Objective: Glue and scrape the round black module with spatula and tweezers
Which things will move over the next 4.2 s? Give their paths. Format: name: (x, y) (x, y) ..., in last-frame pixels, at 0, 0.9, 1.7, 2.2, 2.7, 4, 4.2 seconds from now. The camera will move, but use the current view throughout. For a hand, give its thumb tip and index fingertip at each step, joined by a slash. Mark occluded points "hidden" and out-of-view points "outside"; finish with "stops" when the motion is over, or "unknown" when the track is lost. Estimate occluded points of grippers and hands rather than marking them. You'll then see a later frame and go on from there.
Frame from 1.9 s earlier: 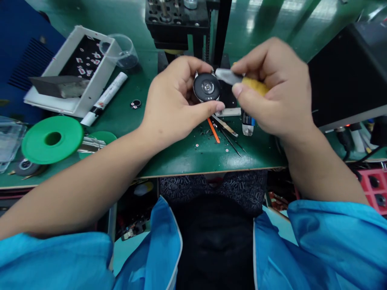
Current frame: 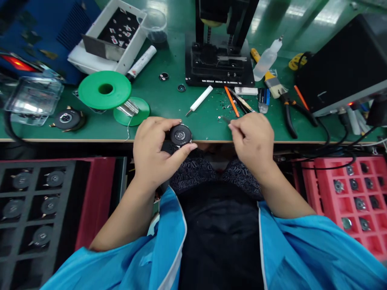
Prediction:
round black watch module: (180, 135) (208, 138) stops
yellow-handled metal spatula: (227, 122) (229, 143) (227, 147) stops
left hand: (194, 142)/(181, 126) (214, 146)/(210, 132) (212, 143)/(210, 132) (208, 142)/(209, 131) stops
right hand: (232, 124)/(228, 132) (215, 147)/(219, 142) (213, 147)/(216, 152) (212, 148)/(216, 153) (212, 146)/(216, 153) stops

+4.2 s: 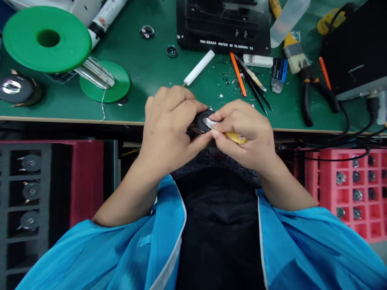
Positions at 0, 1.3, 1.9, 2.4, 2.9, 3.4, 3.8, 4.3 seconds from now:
left hand: (209, 126)/(206, 113) (211, 125)/(207, 112) (210, 125)/(206, 111) (210, 126)/(206, 111) (212, 133)/(211, 99) (207, 129)/(211, 110) (207, 127)/(210, 110) (215, 121)/(199, 116)

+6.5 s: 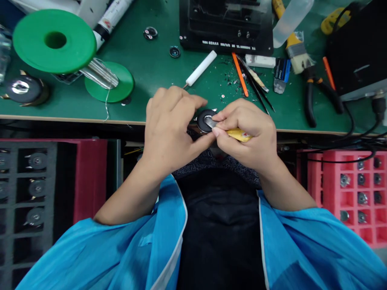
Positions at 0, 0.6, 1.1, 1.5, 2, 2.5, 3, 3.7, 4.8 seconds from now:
left hand: (214, 129)/(205, 110) (216, 122)/(198, 117) (220, 123)/(195, 117) (214, 122)/(195, 118) (213, 122)/(195, 118) (213, 120)/(195, 118) (218, 120)/(197, 119) (216, 120)/(196, 119) (213, 117)/(198, 118)

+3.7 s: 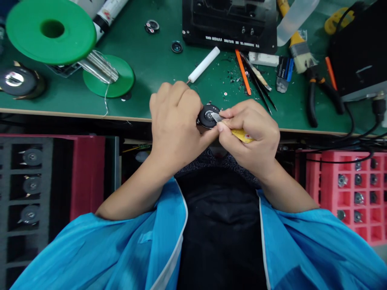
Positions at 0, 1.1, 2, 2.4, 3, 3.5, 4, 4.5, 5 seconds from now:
yellow-handled metal spatula: (232, 130) (232, 126) (234, 128) (231, 127) (228, 129) (230, 127) (228, 129) (224, 134) (219, 121)
left hand: (218, 118)/(198, 116) (215, 115)/(199, 115) (215, 118)/(200, 113) (214, 117)/(199, 113) (215, 114)/(199, 113) (213, 128)/(217, 97) (209, 124)/(212, 109) (208, 123)/(211, 113) (210, 120)/(209, 111)
right hand: (219, 123)/(221, 136) (221, 121)/(219, 133) (223, 124)/(223, 135) (220, 124)/(218, 133) (218, 125)/(213, 127) (219, 125)/(215, 127) (215, 130)/(214, 131) (213, 132)/(212, 135) (217, 127)/(213, 129)

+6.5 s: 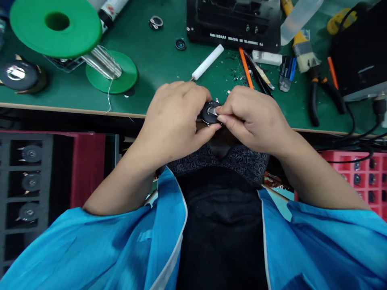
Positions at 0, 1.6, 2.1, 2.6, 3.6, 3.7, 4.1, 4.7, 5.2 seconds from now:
yellow-handled metal spatula: (216, 112) (231, 113) (233, 113) (234, 114) (235, 114) (234, 114) (234, 115) (234, 115) (230, 113)
translucent needle-tip squeeze bottle: (301, 16) (301, 16) (306, 5) (253, 77) (251, 77) (291, 35) outside (337, 7) (337, 7)
right hand: (216, 119)/(218, 123) (330, 14)/outside (293, 16)/outside (254, 80)/(232, 68) (257, 81)/(234, 70) (277, 66)/(274, 31) outside (242, 95)/(243, 77) (234, 117)/(223, 115)

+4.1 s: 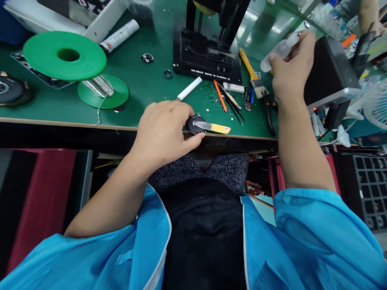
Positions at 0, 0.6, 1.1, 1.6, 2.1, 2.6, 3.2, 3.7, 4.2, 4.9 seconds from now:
yellow-handled metal spatula: (212, 127) (212, 127) (209, 126) (208, 126) (206, 123) (203, 124) stops
translucent needle-tip squeeze bottle: (281, 51) (267, 64) stops
right hand: (264, 53)/(284, 43) (218, 113)/(218, 100) (213, 129)/(204, 127) (211, 127)/(201, 125) (211, 125)/(201, 123) (210, 126)/(200, 124) (207, 129)/(200, 125) (208, 128)/(201, 127) stops

